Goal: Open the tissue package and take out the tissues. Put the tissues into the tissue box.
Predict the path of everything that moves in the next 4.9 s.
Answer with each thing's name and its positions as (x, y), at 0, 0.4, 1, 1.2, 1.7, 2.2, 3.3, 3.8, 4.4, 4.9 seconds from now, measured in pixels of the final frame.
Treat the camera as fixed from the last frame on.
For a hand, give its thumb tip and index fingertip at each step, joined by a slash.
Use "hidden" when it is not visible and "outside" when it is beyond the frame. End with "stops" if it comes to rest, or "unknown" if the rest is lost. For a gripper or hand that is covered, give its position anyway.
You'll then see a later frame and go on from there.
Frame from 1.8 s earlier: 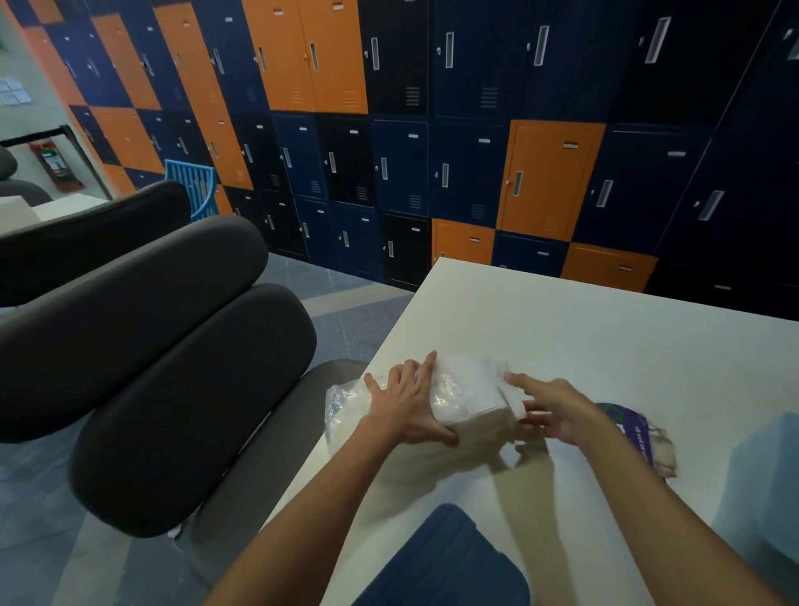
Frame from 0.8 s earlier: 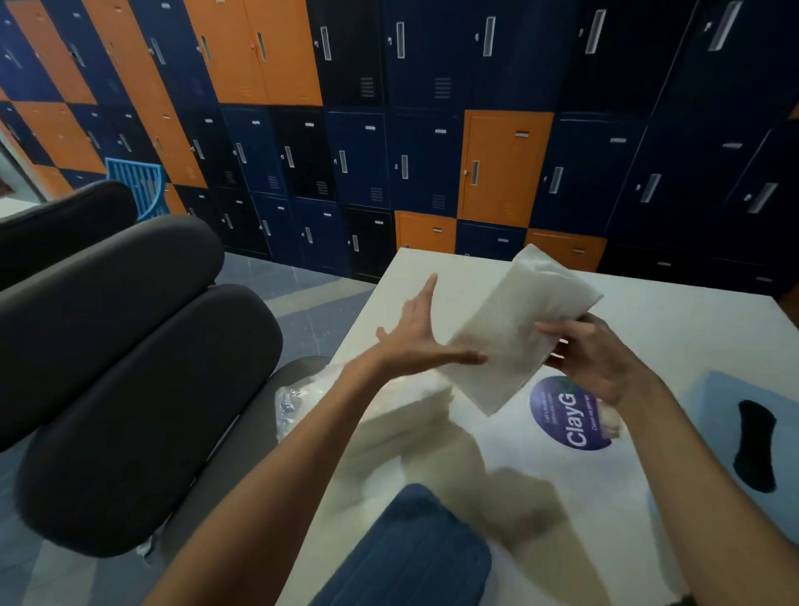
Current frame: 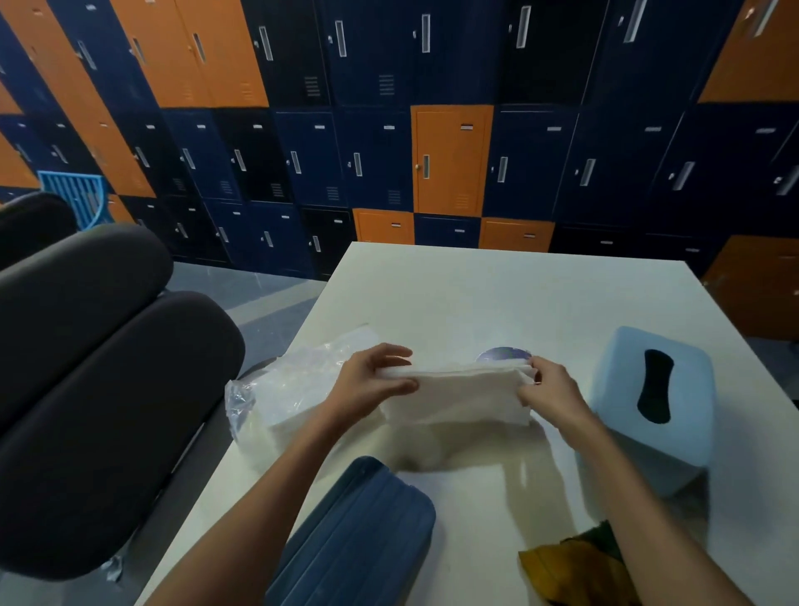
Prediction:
stack of white tissues: (457, 392) (458, 393) (473, 388) (499, 372) (524, 389) (504, 379) (509, 379) (548, 378) (773, 349) outside
light blue tissue box: (653, 406) (653, 406) (653, 406) (653, 406) (639, 412) (598, 354) (628, 387) (649, 408) (650, 399) (635, 416)
left hand: (417, 386)/(412, 356) (429, 393)/(424, 361) (471, 382)/(469, 377) (498, 362)/(486, 363) (513, 364)/(508, 368) (490, 355)/(485, 359) (500, 354)/(494, 360) (542, 345)/(555, 342) (599, 382)/(584, 378) (563, 358)/(577, 352)
right hand: (526, 396)/(512, 377) (521, 399)/(507, 378) (518, 358)/(506, 354) (568, 336)/(557, 320) (605, 368)/(640, 352) (649, 332)/(661, 323) (684, 363)/(672, 380) (549, 329)/(552, 306) (754, 297)/(746, 252) (793, 284)/(776, 228)

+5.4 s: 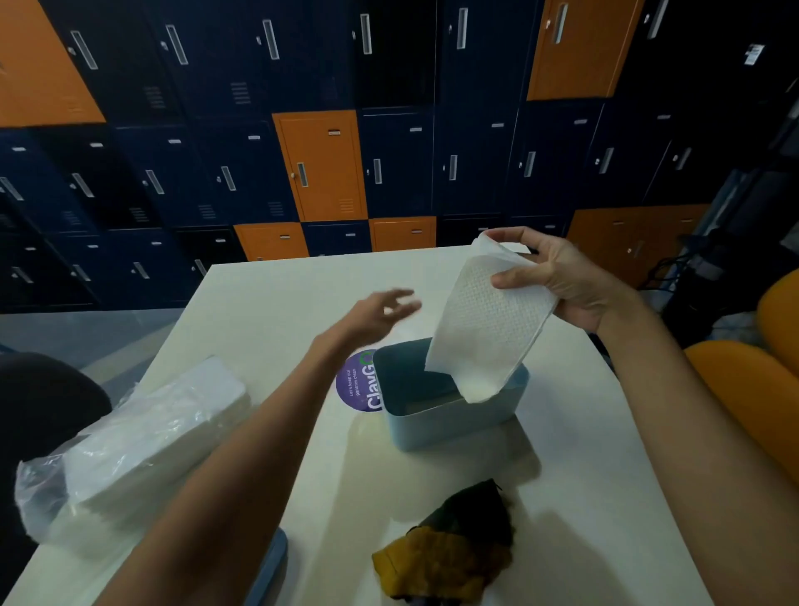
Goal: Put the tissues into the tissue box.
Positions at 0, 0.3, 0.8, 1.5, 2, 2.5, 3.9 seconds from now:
stack of white tissues: (491, 319) (478, 299) (454, 372) (452, 382) stops
left hand: (419, 305)/(416, 291) (458, 307)/(457, 298) (416, 368)/(408, 353) (390, 347)/(398, 354) (409, 369)/(410, 367) (214, 400)/(182, 348) (197, 446)/(173, 375)
right hand: (494, 283)/(481, 240) (509, 253)/(506, 208) (502, 344)/(504, 342) (495, 329)/(496, 327) (483, 353)/(478, 349) (262, 356)/(261, 345) (237, 381)/(251, 375)

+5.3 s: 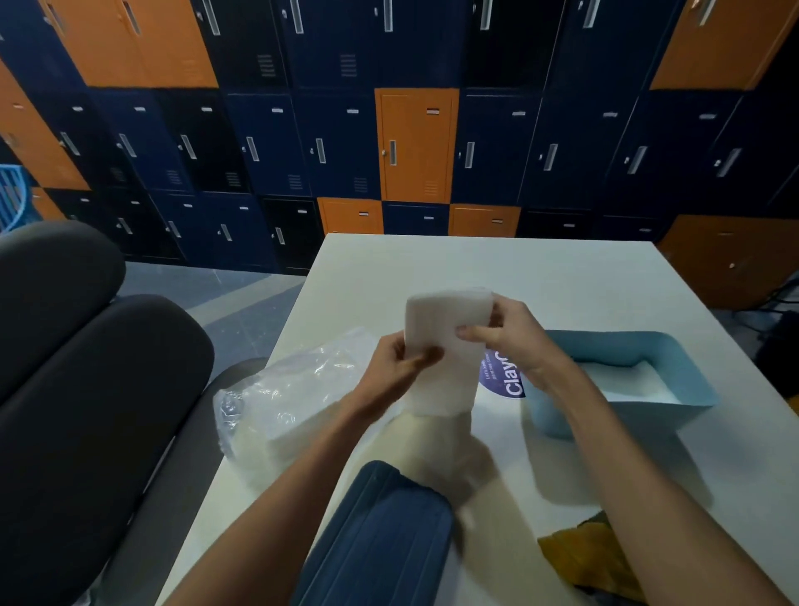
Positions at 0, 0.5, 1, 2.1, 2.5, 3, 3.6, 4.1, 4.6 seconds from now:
stack of white tissues: (444, 352) (496, 380) (507, 416) (638, 377) (624, 381) stops
left hand: (440, 351)/(442, 341) (449, 358)/(442, 351) (445, 419)/(457, 391) (550, 360)/(539, 351) (535, 374)/(530, 362) (547, 320)/(532, 302) (370, 356)/(338, 320) (363, 405)/(337, 340) (362, 404)/(339, 337)
right hand: (455, 332)/(456, 304) (533, 383)/(538, 373) (554, 461)/(561, 425) (695, 364)/(706, 369) (673, 391)/(680, 380) (666, 319)/(658, 314) (446, 333)/(437, 333) (396, 362)/(399, 352) (392, 345)/(381, 344)

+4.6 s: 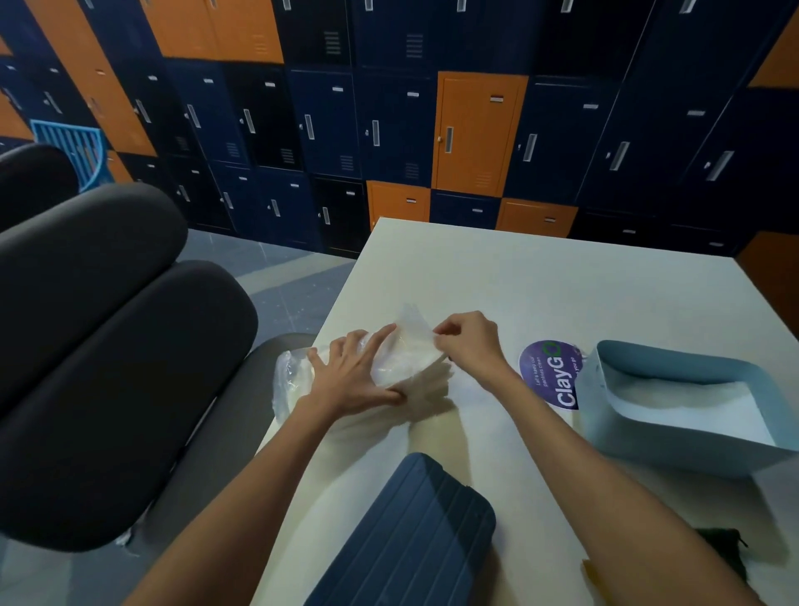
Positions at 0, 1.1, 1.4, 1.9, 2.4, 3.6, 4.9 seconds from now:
clear plastic tissue package: (343, 381) (343, 387) (387, 399) stops
stack of white tissues: (406, 350) (447, 317) (472, 294) (477, 310) (435, 271) (419, 311) (470, 325)
single white tissue sheet: hidden hidden hidden hidden hidden (541, 392) (571, 494)
left hand: (407, 394)/(390, 323) (417, 395)/(395, 312) (437, 387)/(406, 298) (479, 312)/(476, 302) (417, 255)/(429, 268) (391, 287)/(420, 290) (445, 261)/(432, 272)
right hand: (444, 338)/(432, 336) (486, 300)/(488, 291) (509, 268)/(508, 254) (515, 288)/(514, 276) (521, 276)/(517, 276) (508, 350)/(498, 341) (476, 292)/(468, 281)

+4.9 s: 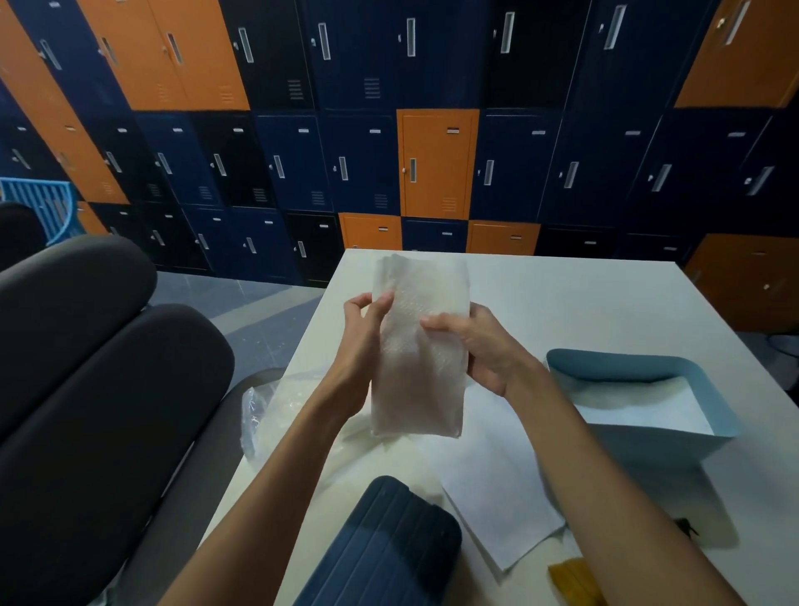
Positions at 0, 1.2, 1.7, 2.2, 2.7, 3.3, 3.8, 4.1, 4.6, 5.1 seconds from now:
stack of white tissues: (421, 346) (437, 389) (461, 376) (447, 365) (437, 378) (382, 367) (372, 367) (378, 374) (379, 382) (425, 388)
single white tissue sheet: (493, 481) (493, 481) (493, 481) (493, 481) (493, 481) (493, 478) (489, 487) (501, 492) (430, 348) (434, 381)
left hand: (390, 288)/(383, 299) (411, 323)/(408, 335) (382, 320)/(385, 329) (443, 339)/(433, 325) (439, 343)/(405, 315) (364, 350)/(374, 362) (350, 347)/(361, 352) (358, 353)/(369, 360) (364, 333)/(395, 352) (380, 330)/(427, 356)
right hand: (421, 315)/(416, 305) (465, 363)/(446, 365) (486, 344)/(466, 341) (462, 340)/(437, 343) (447, 358)/(448, 352) (465, 423)/(497, 433) (466, 432)/(493, 428) (474, 430)/(487, 433) (450, 286)/(456, 284) (438, 317)/(441, 318)

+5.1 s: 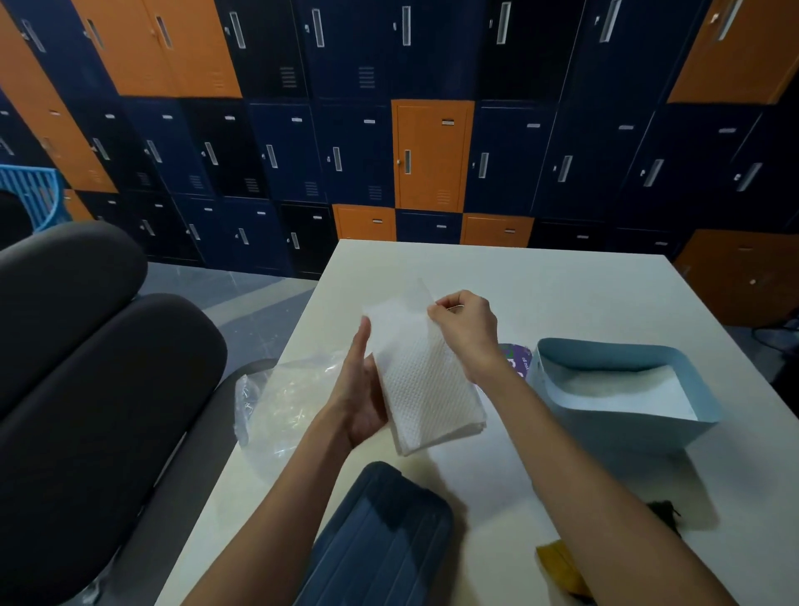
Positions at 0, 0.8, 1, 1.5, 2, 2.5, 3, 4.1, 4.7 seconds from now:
stack of white tissues: (418, 375) (356, 365) (353, 367) (358, 369) (422, 363) (451, 361) (536, 446) (628, 379) (609, 387)
single white tissue sheet: hidden (437, 358) (434, 363) (432, 322) (425, 354) hidden hidden hidden hidden
left hand: (374, 317)/(421, 343) (336, 341)/(346, 348) (335, 343)/(345, 352) (339, 341)/(351, 351) (369, 306)/(415, 331) (420, 347)/(419, 344) (466, 438)/(477, 406) (576, 380)/(551, 348) (547, 356)/(548, 344)
right hand: (432, 306)/(435, 306) (459, 327)/(475, 335) (416, 325)/(433, 346) (449, 283)/(447, 286) (438, 322)/(439, 311) (488, 400)/(492, 384) (587, 472)/(595, 445) (697, 377)/(719, 390) (678, 364)/(672, 356)

